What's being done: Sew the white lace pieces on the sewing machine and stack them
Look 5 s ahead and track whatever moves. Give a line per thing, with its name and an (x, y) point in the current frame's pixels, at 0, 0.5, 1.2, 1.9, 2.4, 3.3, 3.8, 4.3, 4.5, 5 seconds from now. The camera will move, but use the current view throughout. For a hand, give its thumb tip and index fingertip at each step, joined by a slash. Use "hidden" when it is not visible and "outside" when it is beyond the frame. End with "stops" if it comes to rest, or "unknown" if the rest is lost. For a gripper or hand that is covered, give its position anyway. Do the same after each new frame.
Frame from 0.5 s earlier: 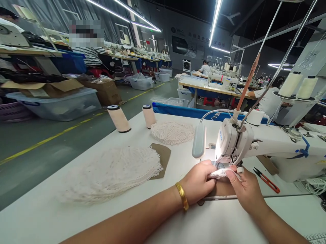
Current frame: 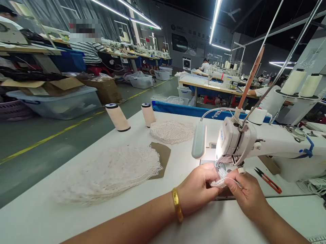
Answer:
white lace piece: (220, 180) (220, 179) (222, 173) (219, 173) (217, 170) (215, 164) (215, 163) (216, 196) (218, 196) (219, 195)
left hand: (220, 190)/(211, 194) (220, 194)/(217, 203) (219, 172)/(215, 185) (215, 190)/(217, 197) (212, 184)/(216, 192) (212, 174)/(214, 180) (211, 172)/(211, 173) (209, 177)/(209, 185) (212, 184)/(214, 187) (212, 187)/(214, 188)
right hand: (227, 180)/(226, 189) (222, 192)/(230, 203) (223, 180)/(219, 175) (229, 191)/(222, 197) (230, 190)/(223, 196) (230, 181)/(218, 179) (229, 178)/(219, 171) (231, 185)/(221, 189) (233, 184)/(219, 185) (233, 185)/(220, 184)

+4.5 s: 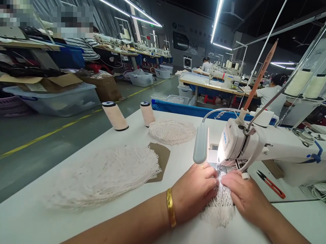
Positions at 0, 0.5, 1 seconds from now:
right hand: (235, 188)/(221, 188) (235, 188)/(222, 187) (230, 185)/(222, 181)

